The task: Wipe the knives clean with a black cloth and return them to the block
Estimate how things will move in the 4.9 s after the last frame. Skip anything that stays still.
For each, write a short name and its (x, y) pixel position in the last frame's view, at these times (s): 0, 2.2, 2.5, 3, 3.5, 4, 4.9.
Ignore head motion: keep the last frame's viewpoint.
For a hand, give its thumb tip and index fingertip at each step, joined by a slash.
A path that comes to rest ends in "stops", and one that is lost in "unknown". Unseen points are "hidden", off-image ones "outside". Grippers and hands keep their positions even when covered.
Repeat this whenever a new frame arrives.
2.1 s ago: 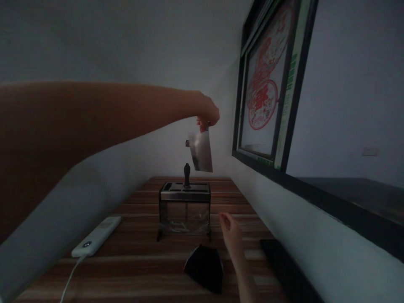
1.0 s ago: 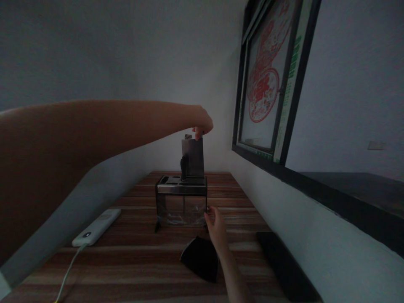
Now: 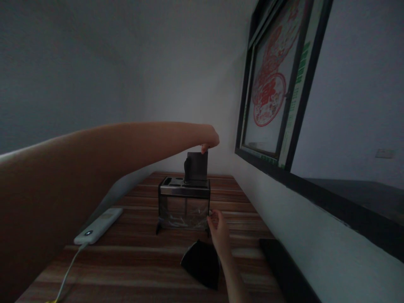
steel cleaver: (199, 163) (198, 193) (197, 199) (197, 199) (197, 199) (197, 198) (213, 197)
clear knife block with metal top: (184, 204) (184, 204) (184, 204) (184, 204) (185, 204) (184, 202) (201, 201)
left hand: (201, 152)/(204, 150) (207, 178)/(214, 179) (216, 170)/(218, 172) (154, 192)/(162, 189) (157, 203)/(161, 187) (162, 204)/(169, 189) (181, 199)/(184, 186)
right hand: (210, 216)/(211, 212) (211, 216)/(210, 214) (210, 216)/(210, 214) (215, 212)/(215, 211) (213, 200)/(216, 187) (208, 202)/(207, 188) (225, 199)/(223, 187)

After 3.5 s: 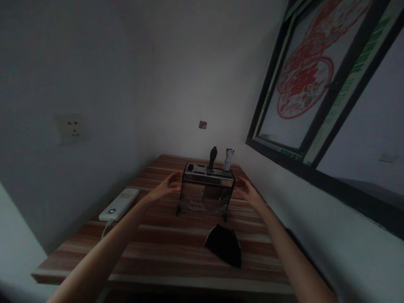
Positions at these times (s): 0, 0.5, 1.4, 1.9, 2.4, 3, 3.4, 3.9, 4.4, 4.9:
steel cleaver: (217, 186) (217, 186) (233, 187) (252, 192) (255, 193) stops
clear knife block with metal top: (206, 191) (205, 190) (222, 190) (243, 195) (248, 196) stops
black cloth: (224, 245) (224, 245) (224, 245) (224, 245) (224, 245) (224, 245) (224, 245) (228, 244) (250, 240) (251, 240)
left hand: (181, 189)/(181, 173) (186, 190)/(190, 175) (204, 187)/(204, 173) (226, 191)/(223, 176) (230, 194)/(228, 178) (219, 195)/(217, 182) (214, 241)/(220, 229) (216, 255)/(221, 242) (244, 262)/(247, 244) (248, 263)/(248, 243)
right hand: (236, 190)/(236, 178) (231, 192)/(227, 178) (247, 190)/(244, 179) (269, 195)/(264, 186) (272, 197)/(268, 190) (278, 204)/(280, 195) (247, 241)/(247, 237) (241, 254)/(238, 242) (265, 244)/(258, 236) (266, 244)/(258, 237)

